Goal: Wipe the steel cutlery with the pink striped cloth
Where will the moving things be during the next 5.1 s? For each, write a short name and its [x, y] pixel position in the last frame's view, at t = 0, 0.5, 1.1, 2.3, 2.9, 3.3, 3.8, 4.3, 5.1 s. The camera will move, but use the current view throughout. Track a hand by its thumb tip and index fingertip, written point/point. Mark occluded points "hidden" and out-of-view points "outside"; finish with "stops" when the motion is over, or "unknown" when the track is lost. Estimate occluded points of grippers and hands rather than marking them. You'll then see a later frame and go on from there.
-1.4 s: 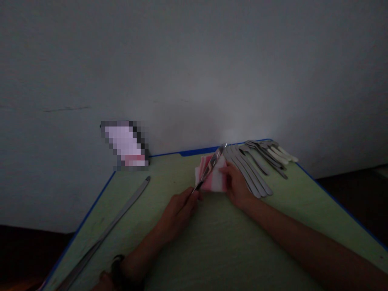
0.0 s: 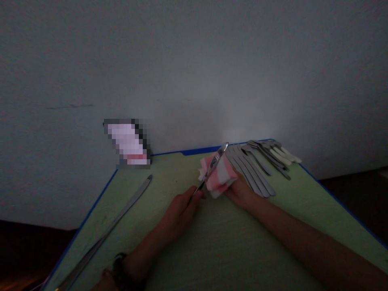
steel table knife: [205, 178] [203, 176] [203, 176] [204, 175] [209, 179] [204, 190] [214, 171] [214, 174] [211, 171]
pink and white striped cloth: [218, 175] [213, 173] [208, 177] [204, 175] [206, 175] [214, 171] [207, 176] [210, 174] [205, 183]
left hand: [201, 193]/[205, 200] [199, 191]/[203, 199] [201, 192]/[200, 202] [200, 191]/[200, 202] [205, 195]/[203, 207] [204, 205]/[204, 211] [204, 199]/[200, 213] [206, 201]/[203, 217] [204, 198]/[200, 217]
right hand: [222, 167]/[219, 168] [225, 162]/[218, 169] [216, 178]/[212, 172] [214, 176]/[210, 175] [213, 174]/[210, 170] [220, 165]/[220, 163] [210, 175]/[209, 170] [214, 171]/[210, 169] [206, 183]/[203, 179]

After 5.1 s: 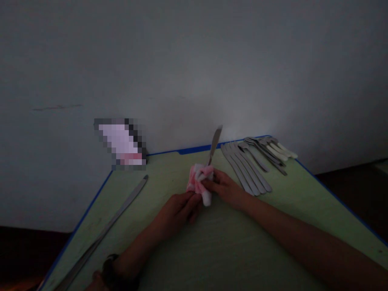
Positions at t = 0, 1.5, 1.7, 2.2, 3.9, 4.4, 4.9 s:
steel table knife: [207, 170] [197, 196] [197, 197] [196, 199] [198, 210] [196, 208] [197, 202]
pink and white striped cloth: [201, 182] [211, 167] [214, 166] [209, 168] [215, 168] [205, 174] [205, 176]
left hand: [200, 197]/[196, 216] [201, 207]/[189, 226] [198, 201]/[191, 223] [202, 203]/[189, 228] [203, 214]/[193, 229] [202, 209]/[191, 226] [202, 207]/[192, 226]
right hand: [202, 182]/[199, 178] [217, 161]/[216, 161] [218, 160]/[216, 160] [216, 162]/[212, 162] [223, 158]/[217, 167] [212, 168]/[206, 179] [212, 165]/[204, 176]

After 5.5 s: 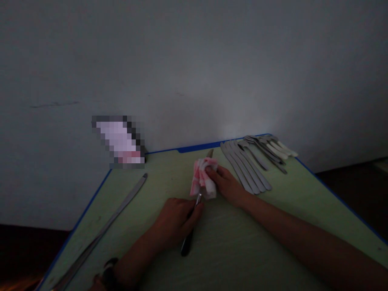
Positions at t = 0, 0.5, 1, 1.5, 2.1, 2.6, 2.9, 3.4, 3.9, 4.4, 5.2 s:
steel table knife: [198, 200] [199, 196] [196, 179] [198, 166] [199, 169] [198, 169] [196, 171] [197, 175] [199, 166] [201, 172] [202, 172]
pink and white striped cloth: [204, 178] [204, 177] [200, 166] [206, 158] [204, 162] [202, 160] [202, 161] [203, 161] [197, 164] [198, 165] [203, 160]
left hand: [204, 206]/[192, 222] [202, 202]/[194, 219] [197, 195]/[200, 195] [193, 177]/[196, 186] [189, 177]/[195, 192] [187, 178]/[197, 188] [186, 178]/[193, 182] [195, 182]/[197, 190] [194, 183]/[196, 191] [198, 192]/[195, 200] [198, 186]/[195, 198]
right hand: [207, 168]/[202, 174] [205, 171]/[202, 174] [203, 160]/[201, 163] [209, 151]/[206, 154] [209, 154]/[207, 159] [208, 153]/[205, 157] [209, 153]/[206, 154] [211, 151]/[207, 154] [204, 159]/[200, 162] [204, 158]/[202, 162] [213, 150]/[206, 157]

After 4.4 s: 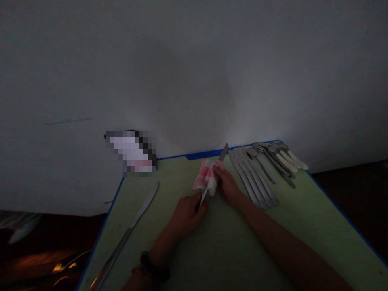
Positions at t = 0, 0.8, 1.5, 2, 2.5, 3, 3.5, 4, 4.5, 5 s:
steel table knife: [210, 181] [210, 181] [207, 177] [214, 179] [214, 180] [208, 182] [214, 174] [216, 172] [220, 168] [221, 162]
pink and white striped cloth: [207, 175] [212, 171] [208, 174] [222, 169] [223, 169] [212, 174] [220, 168] [220, 168] [219, 168] [209, 175]
left hand: [207, 203]/[205, 209] [207, 196]/[205, 206] [203, 194]/[202, 199] [204, 199]/[200, 206] [203, 199]/[199, 208] [202, 197]/[200, 207] [201, 193]/[199, 186] [201, 193]/[200, 184] [203, 191]/[203, 206] [199, 185]/[201, 200]
right hand: [213, 168]/[211, 171] [222, 161]/[215, 167] [217, 165]/[211, 176] [239, 156]/[220, 157] [235, 155]/[219, 157] [221, 165]/[209, 175] [229, 157]/[223, 165] [224, 159]/[218, 159] [224, 158]/[215, 160] [210, 175]/[207, 172]

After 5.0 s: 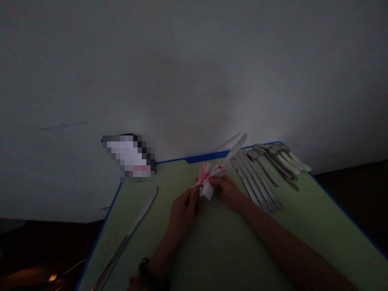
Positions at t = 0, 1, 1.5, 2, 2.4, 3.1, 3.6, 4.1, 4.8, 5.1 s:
steel table knife: [221, 165] [213, 173] [213, 175] [213, 175] [214, 171] [214, 172] [216, 175] [213, 177] stops
pink and white striped cloth: [209, 179] [206, 179] [206, 183] [207, 184] [207, 180] [211, 176] [215, 174] [210, 181] stops
left hand: [199, 189]/[201, 205] [201, 196]/[201, 192] [197, 195]/[196, 193] [199, 196]/[199, 195] [197, 195]/[197, 191] [200, 198]/[202, 206] [200, 196]/[202, 190] [204, 199]/[204, 201] [204, 200]/[204, 199] [205, 201]/[204, 204]
right hand: [210, 178]/[206, 176] [210, 175]/[207, 175] [207, 185]/[201, 184] [208, 183]/[204, 182] [208, 180]/[203, 180] [213, 171]/[208, 172] [219, 169]/[217, 168] [213, 180]/[213, 179] [213, 173]/[211, 180] [212, 171]/[210, 179]

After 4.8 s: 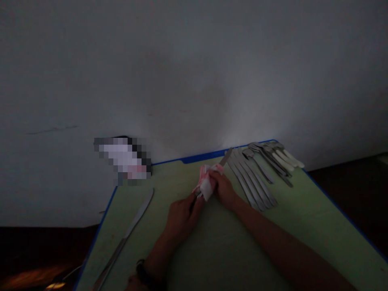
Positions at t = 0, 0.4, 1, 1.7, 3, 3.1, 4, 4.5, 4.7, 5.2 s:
steel table knife: [210, 179] [209, 180] [209, 180] [208, 180] [207, 182] [207, 182] [208, 183] [206, 187] stops
pink and white striped cloth: [207, 180] [207, 180] [206, 180] hidden [210, 175] [210, 175] [213, 174] [212, 179] [218, 174] [222, 172]
left hand: [201, 199]/[202, 199] [202, 200]/[201, 204] [201, 200]/[200, 201] [200, 199]/[199, 197] [200, 198]/[198, 202] [200, 198]/[198, 202] [201, 198]/[197, 206] [201, 199]/[195, 212] stops

